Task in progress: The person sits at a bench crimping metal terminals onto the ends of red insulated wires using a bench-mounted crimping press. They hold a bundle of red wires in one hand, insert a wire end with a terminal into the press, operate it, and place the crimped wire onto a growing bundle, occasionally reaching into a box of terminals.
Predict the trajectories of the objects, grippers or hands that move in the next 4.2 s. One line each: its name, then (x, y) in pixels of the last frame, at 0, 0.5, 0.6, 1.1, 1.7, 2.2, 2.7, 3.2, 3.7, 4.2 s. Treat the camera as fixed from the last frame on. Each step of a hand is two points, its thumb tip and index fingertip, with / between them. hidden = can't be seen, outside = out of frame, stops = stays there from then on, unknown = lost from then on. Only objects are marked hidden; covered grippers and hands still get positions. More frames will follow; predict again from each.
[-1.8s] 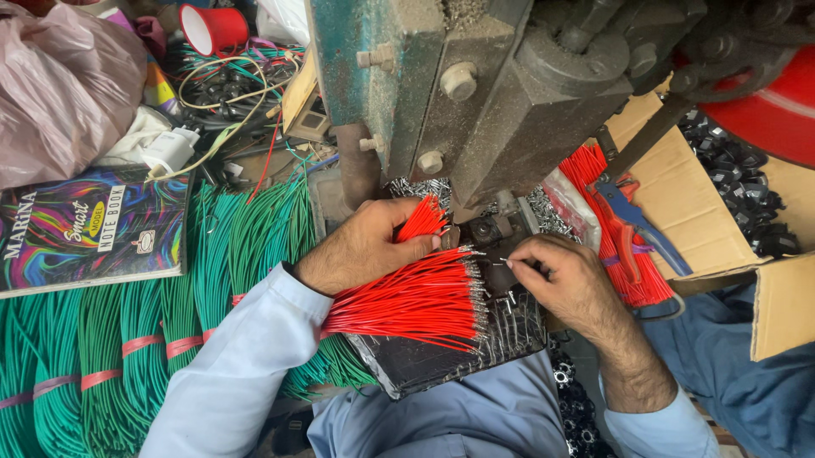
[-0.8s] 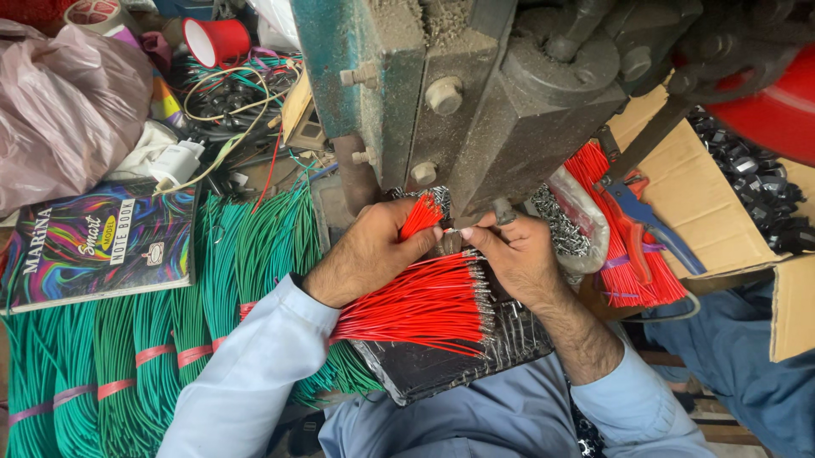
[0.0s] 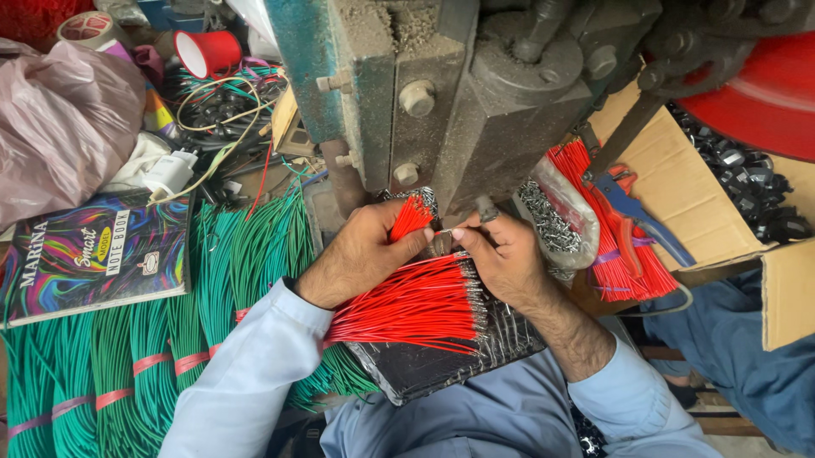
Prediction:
left hand: (428, 235)/(424, 230) (428, 237)/(424, 235) (429, 237)/(427, 236) (435, 256)/(436, 248) (434, 252)/(433, 242) (427, 240)/(423, 237) (426, 237)/(423, 234) (425, 237)/(422, 234) (431, 246)/(429, 243) (435, 248)/(435, 235)
right hand: (459, 233)/(461, 233) (485, 236)/(481, 229) (492, 261)/(489, 251) (490, 279)/(493, 271) (497, 249)/(492, 241) (467, 229)/(466, 226) (458, 234)/(459, 234) (457, 234)/(454, 231) (504, 267)/(496, 258) (486, 241)/(477, 234)

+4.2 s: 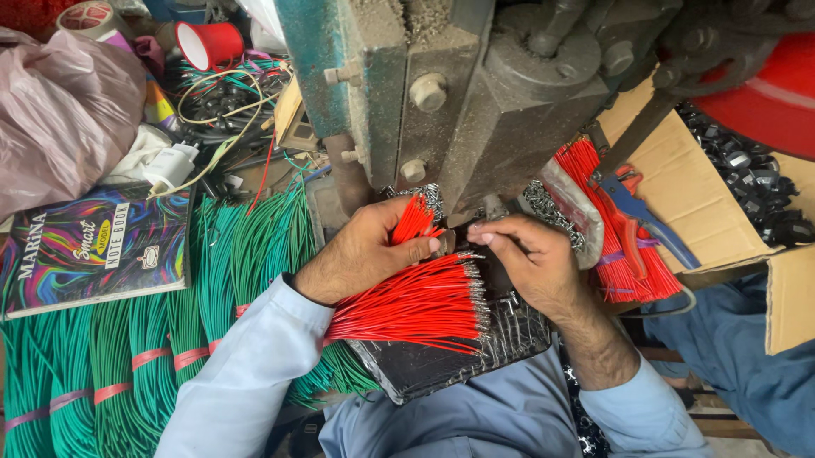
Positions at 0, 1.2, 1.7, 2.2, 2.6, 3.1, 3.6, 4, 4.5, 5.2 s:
blue and red wire stripper: (632, 214) (632, 214) (632, 214) (632, 214) (632, 214) (632, 214) (632, 214) (632, 214) (632, 214) (641, 248)
left hand: (437, 246)/(437, 233) (428, 242)/(434, 228) (435, 247)/(435, 234) (431, 246)/(436, 232) (426, 244)/(435, 229) (434, 232)/(437, 220) (436, 235)/(441, 227) (429, 235)/(429, 238) (423, 248)/(419, 251) (434, 239)/(438, 243)
right hand: (488, 239)/(479, 233) (466, 231)/(463, 230) (471, 231)/(473, 229) (477, 224)/(476, 222) (475, 214)/(477, 215) (472, 213)/(474, 217) (472, 212)/(472, 215) (465, 218)/(463, 216) (574, 220)/(578, 203) (632, 273)/(617, 224)

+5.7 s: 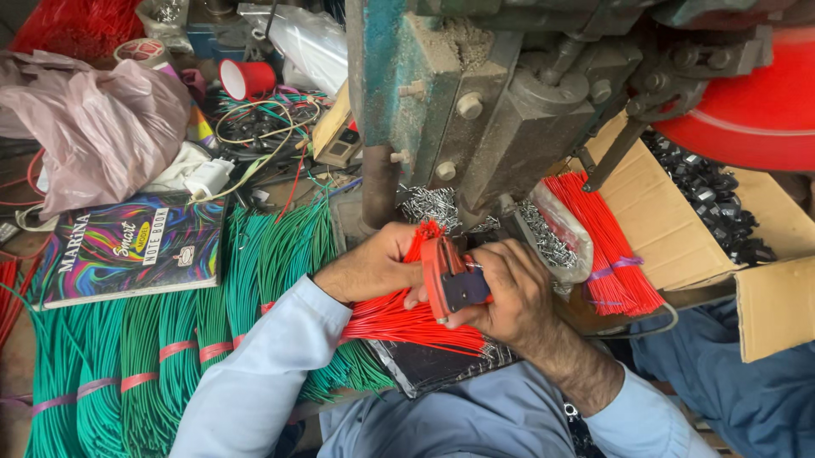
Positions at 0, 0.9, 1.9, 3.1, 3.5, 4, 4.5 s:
bundle of red wires: (397, 316) (418, 314) (423, 327) (412, 315) stops
blue and red wire stripper: (456, 282) (519, 269) (509, 324) (618, 240) stops
left hand: (442, 276)/(446, 280) (444, 268)/(451, 268) (452, 300)/(460, 281) (434, 261)/(435, 256) stops
right hand: (441, 322)/(471, 254) (547, 316)/(505, 263) (536, 339)/(497, 350) (554, 267)/(547, 252) (549, 266)/(543, 258) (513, 297)/(506, 285) (504, 269)/(498, 258)

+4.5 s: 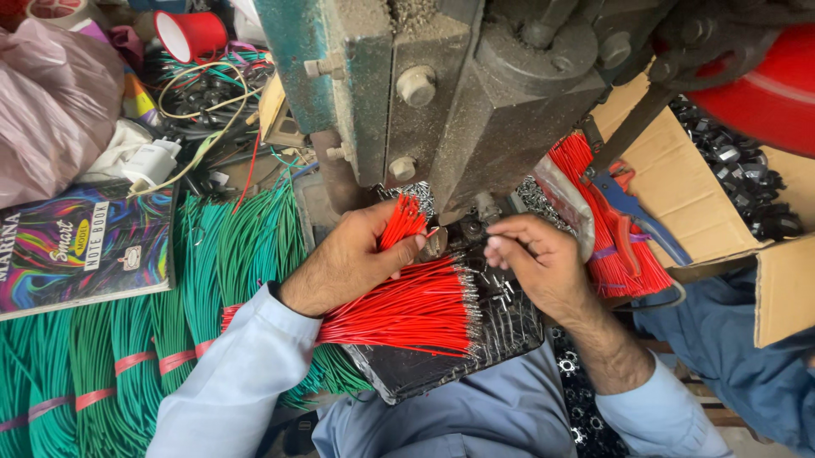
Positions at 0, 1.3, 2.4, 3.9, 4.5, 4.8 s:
right hand: (498, 242)/(493, 231) (482, 252)/(474, 244) (454, 231)/(454, 229) (474, 228)/(468, 219) (456, 228)/(453, 227) (456, 228)/(451, 224)

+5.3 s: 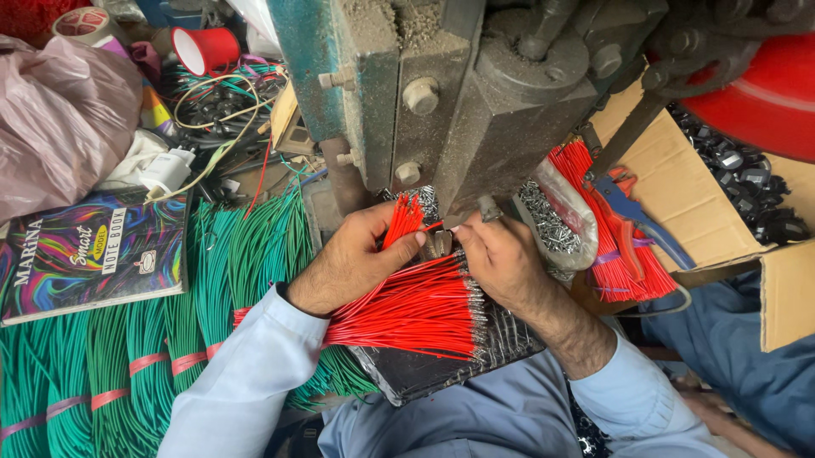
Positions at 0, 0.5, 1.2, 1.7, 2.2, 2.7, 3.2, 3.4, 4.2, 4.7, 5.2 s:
left hand: (421, 241)/(426, 229) (418, 246)/(422, 233) (425, 246)/(427, 237) (424, 243)/(426, 232) (422, 242)/(422, 233) (424, 240)/(422, 231) (423, 243)/(427, 236) (424, 246)/(428, 238) (426, 255)/(431, 242) stops
right hand: (460, 226)/(460, 223) (462, 249)/(460, 237) (501, 266)/(499, 257) (468, 231)/(465, 232) (459, 234)/(459, 234) (459, 232)/(458, 231) (502, 256)/(495, 247) (533, 279)/(526, 262) (504, 289)/(501, 273) (493, 290)/(492, 278) (494, 286)/(493, 273)

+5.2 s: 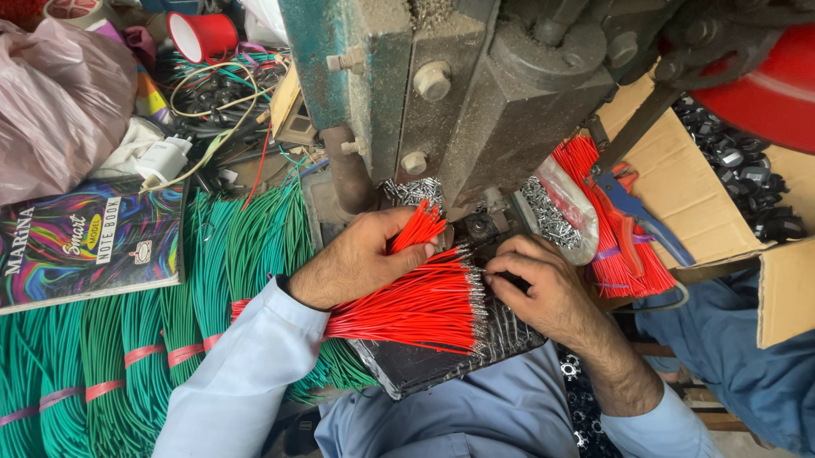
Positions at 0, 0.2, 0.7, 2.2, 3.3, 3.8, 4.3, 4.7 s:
left hand: (431, 253)/(436, 235) (429, 256)/(437, 235) (430, 254)/(435, 237) (433, 262)/(437, 239) (433, 262)/(436, 246) (422, 229)/(420, 214) (417, 228)/(416, 217) (417, 229)/(418, 211)
right hand: (493, 281)/(492, 268) (493, 280)/(492, 267) (495, 279)/(496, 266) (497, 281)/(496, 270) (473, 230)/(469, 220) (459, 227)/(457, 226) stops

